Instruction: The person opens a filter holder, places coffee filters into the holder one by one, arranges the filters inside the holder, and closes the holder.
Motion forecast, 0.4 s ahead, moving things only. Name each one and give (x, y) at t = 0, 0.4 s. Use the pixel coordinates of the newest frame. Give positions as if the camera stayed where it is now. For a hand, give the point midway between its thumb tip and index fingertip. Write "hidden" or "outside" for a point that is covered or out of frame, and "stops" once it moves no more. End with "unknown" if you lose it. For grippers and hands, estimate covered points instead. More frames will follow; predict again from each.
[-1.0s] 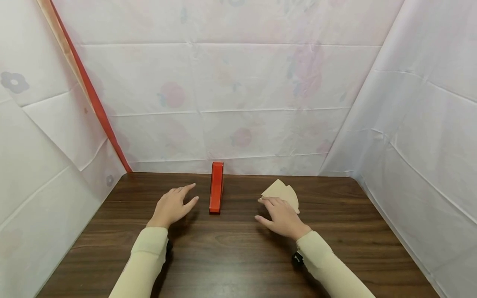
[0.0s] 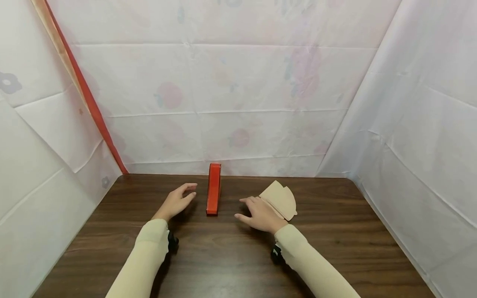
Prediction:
right hand: (231, 209) (220, 208)

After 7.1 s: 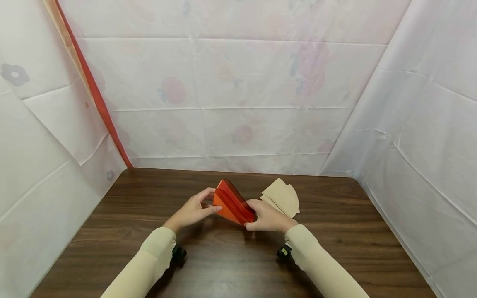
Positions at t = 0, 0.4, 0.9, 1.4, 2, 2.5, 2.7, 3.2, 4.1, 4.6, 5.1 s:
orange filter holder with translucent lid: (233, 204) (233, 205) (237, 208) (240, 212) (243, 218) (244, 221) stops
left hand: (215, 203) (215, 205) (217, 211) (221, 215) (224, 221) (224, 225) stops
right hand: (238, 219) (240, 219) (242, 220) (247, 223) (252, 225) (252, 229) (252, 230) unknown

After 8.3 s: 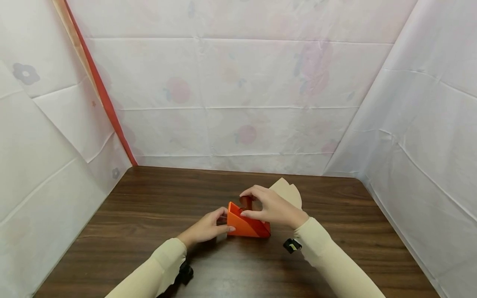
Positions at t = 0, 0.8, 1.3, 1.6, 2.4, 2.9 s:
right hand: (235, 208) (249, 206) (263, 205) (269, 206) (285, 210) (291, 212)

